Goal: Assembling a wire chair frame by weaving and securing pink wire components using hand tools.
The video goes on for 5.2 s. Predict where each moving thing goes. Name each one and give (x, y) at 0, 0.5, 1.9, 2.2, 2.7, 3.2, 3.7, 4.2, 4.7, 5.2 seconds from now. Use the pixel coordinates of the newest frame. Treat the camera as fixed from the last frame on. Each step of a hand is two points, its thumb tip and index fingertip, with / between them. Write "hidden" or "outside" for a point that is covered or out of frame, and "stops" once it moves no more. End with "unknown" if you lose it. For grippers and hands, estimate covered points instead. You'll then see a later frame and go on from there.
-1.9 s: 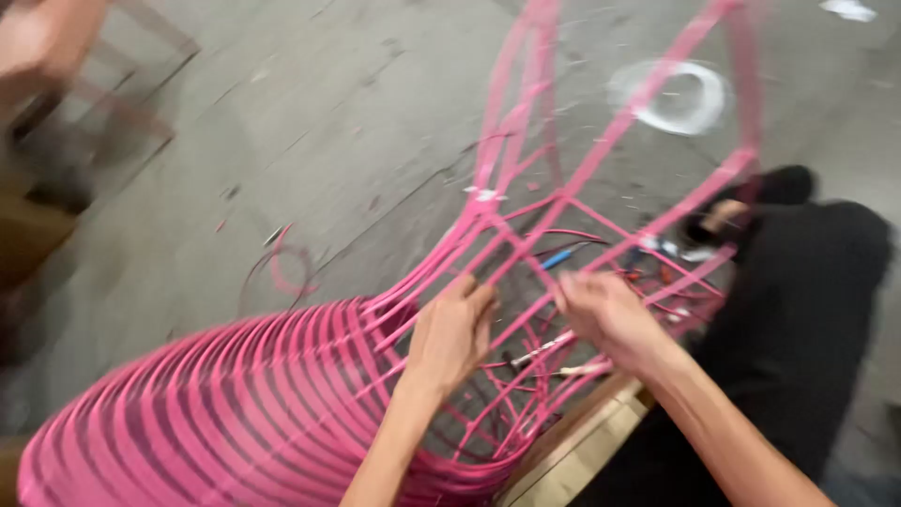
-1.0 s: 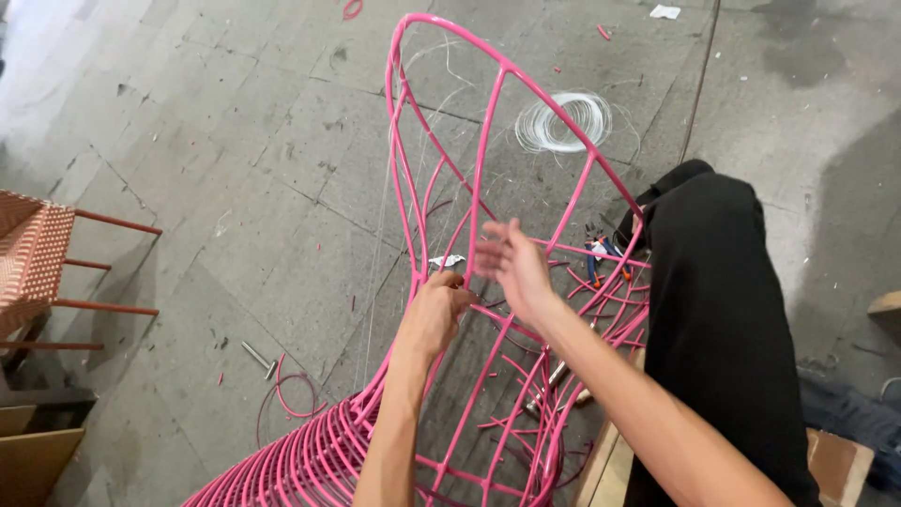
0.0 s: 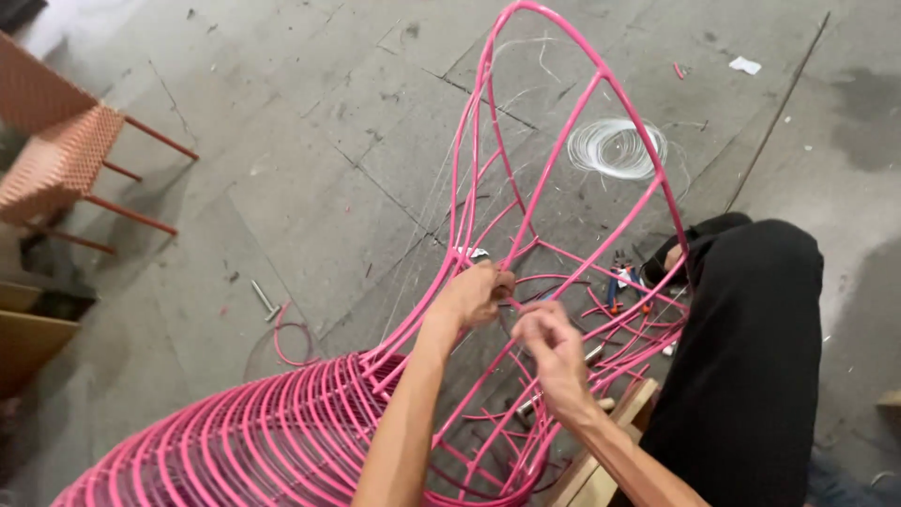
left hand: (499, 296)/(508, 290) (518, 310)/(515, 298) (517, 303)/(522, 294) (513, 297)/(515, 284) (498, 310)/(511, 297) (519, 305)/(525, 296) (513, 301)/(519, 294) (511, 297)/(517, 295) (517, 296)/(519, 290) (524, 292)/(523, 284)
right hand: (523, 322)/(515, 337) (520, 306)/(515, 333) (553, 221)/(546, 235) (529, 326)/(517, 324) (554, 279)/(552, 279) (546, 265)/(550, 256) (503, 336)/(492, 331) (510, 326)/(502, 323) (578, 292)/(563, 297) (525, 324)/(519, 324)

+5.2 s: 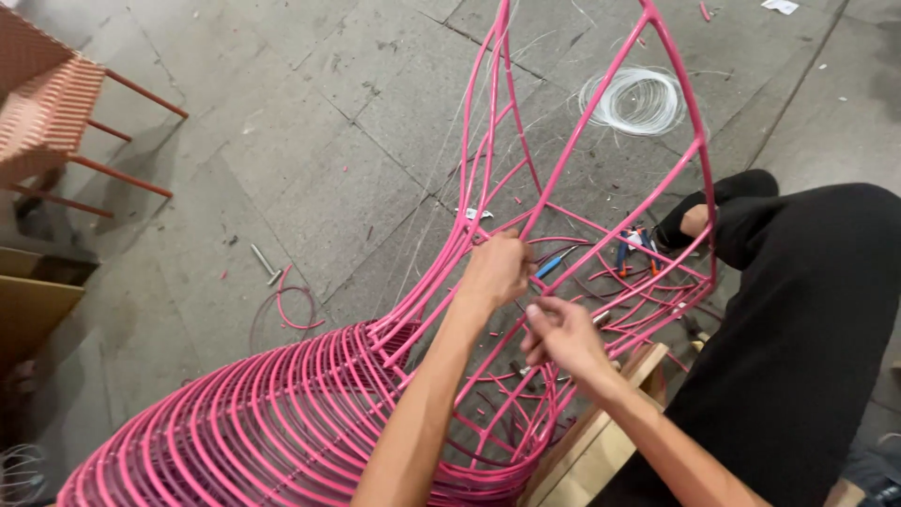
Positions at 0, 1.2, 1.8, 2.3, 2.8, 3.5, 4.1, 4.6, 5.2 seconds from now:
pink wire chair frame: (401, 366) (396, 358) (395, 358) (398, 358) (396, 358) (398, 361) (407, 369) (383, 381) (378, 385)
left hand: (530, 270)/(530, 261) (549, 228)/(523, 262) (552, 225)/(530, 255) (555, 228)/(525, 270) (556, 234)/(527, 263) (528, 279)/(531, 274) (535, 259)/(537, 250) (434, 444)/(419, 420) (328, 493)/(329, 506)
right hand: (530, 305)/(523, 304) (527, 327)/(505, 310) (506, 292)/(503, 288) (509, 282)/(513, 278) (506, 276)/(501, 283) (557, 211)/(557, 210) (560, 191)/(551, 191) (538, 191)/(555, 157) (410, 447)/(416, 447)

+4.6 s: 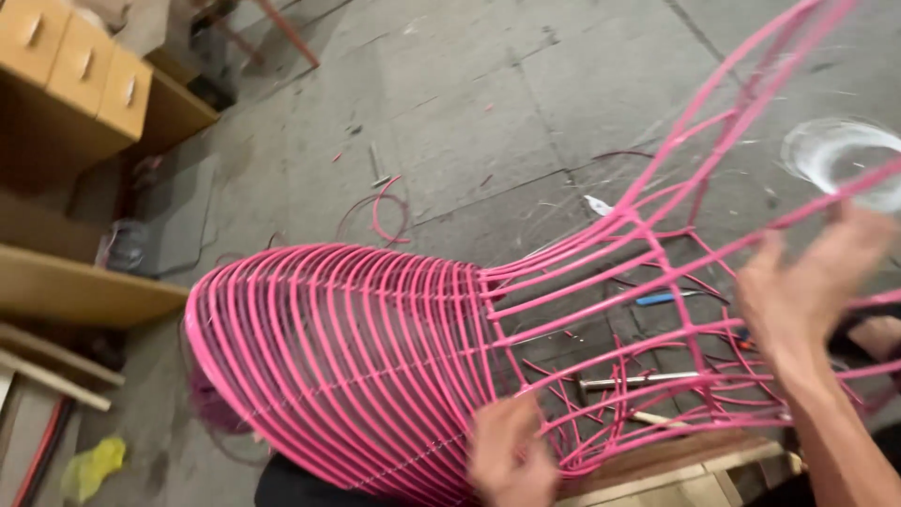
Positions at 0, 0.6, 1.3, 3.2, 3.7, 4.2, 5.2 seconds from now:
pink wire chair frame: (504, 342) (488, 342) (496, 338) (478, 384) (478, 400) (479, 420) (468, 398)
left hand: (528, 426)/(528, 398) (410, 413)/(405, 425) (427, 390)/(418, 400) unknown
right hand: (772, 233)/(831, 205) (493, 413)/(496, 415) (481, 474)/(505, 443) (529, 407)/(530, 423) (511, 431)/(520, 413) (485, 419)/(490, 421) (550, 442)/(555, 423)

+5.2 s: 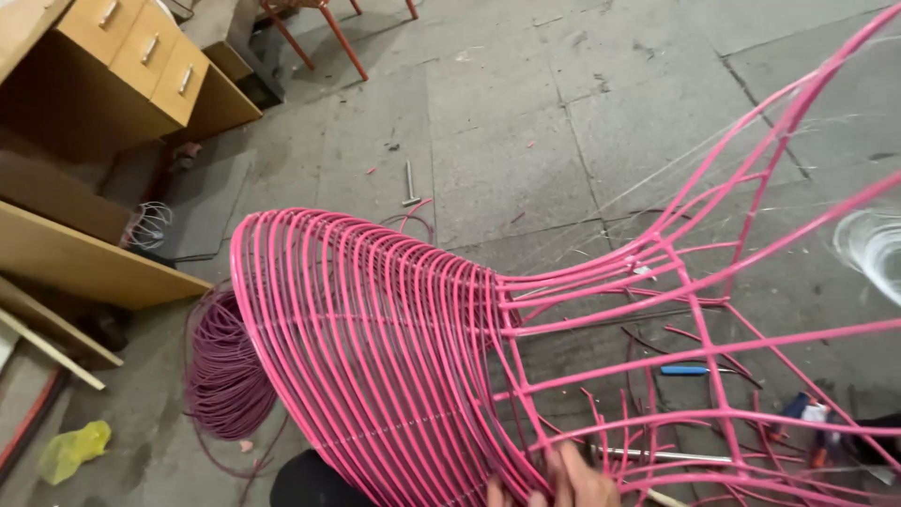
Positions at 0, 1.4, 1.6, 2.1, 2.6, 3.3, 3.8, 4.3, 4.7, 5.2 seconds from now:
pink wire chair frame: (512, 335) (512, 257) (503, 271) (523, 322) (535, 351) stops
steel-handled hammer: (662, 455) (656, 469) (652, 469) (642, 449) (615, 398) (613, 311) (592, 330) (591, 335) (614, 339) (589, 307)
awl with cream handle: (655, 496) hidden hidden hidden (616, 434) (525, 418) stops
right hand: (550, 461)/(557, 442) (624, 428)/(624, 407) (650, 432)/(647, 416) (748, 465)/(744, 463) (614, 444)/(611, 425) (629, 344)/(538, 326) (594, 366)/(538, 353) (612, 374)/(531, 341) (616, 379)/(547, 353) (594, 341)/(526, 314)

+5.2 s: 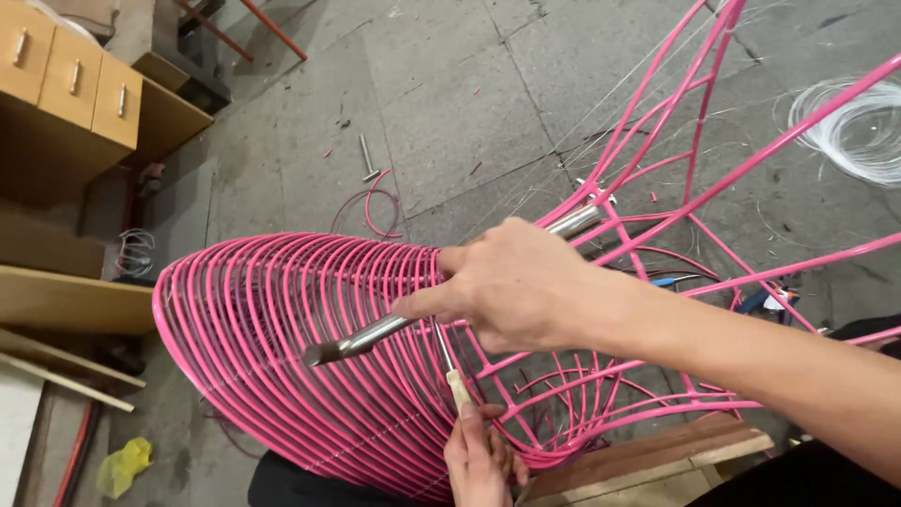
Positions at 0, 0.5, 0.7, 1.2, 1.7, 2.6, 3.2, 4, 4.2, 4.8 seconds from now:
steel-handled hammer: (443, 299) (480, 300) (486, 294) (505, 296) (484, 303) (484, 294) (487, 311) (483, 306) (489, 302) (496, 265)
awl with cream handle: (458, 384) (460, 384) (464, 389) (449, 388) (455, 388) (467, 382) (465, 380) (472, 375) (474, 374) (454, 380)
right hand: (470, 323)/(398, 311) (492, 330)/(429, 320) (504, 319)/(437, 315) (514, 325)/(473, 324) (500, 333)/(430, 328) (504, 318)/(447, 311) (507, 335)/(443, 332) (515, 320)/(454, 316) (523, 315)/(457, 307) (495, 278)/(452, 270)

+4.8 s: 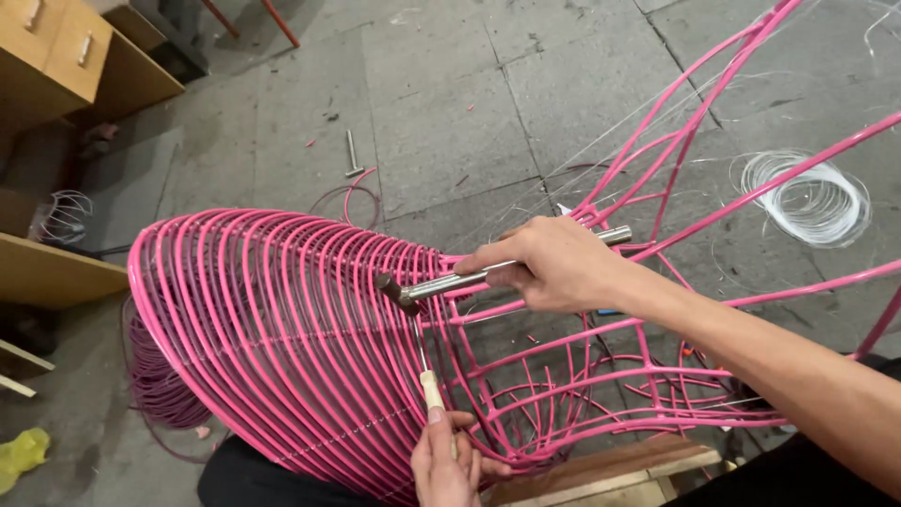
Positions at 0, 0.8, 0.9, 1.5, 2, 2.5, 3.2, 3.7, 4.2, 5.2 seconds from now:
steel-handled hammer: (500, 270) (497, 297) (493, 296) (502, 296) (503, 300) (485, 267) (489, 301) (483, 296) (488, 274) (491, 295)
right hand: (497, 283)/(456, 270) (498, 321)/(446, 308) (509, 316)/(450, 305) (509, 319)/(447, 312) (513, 318)/(447, 313) (497, 276)/(449, 261) (505, 326)/(448, 312) (502, 311)/(446, 299) (491, 283)/(453, 265) (483, 312)/(483, 297)

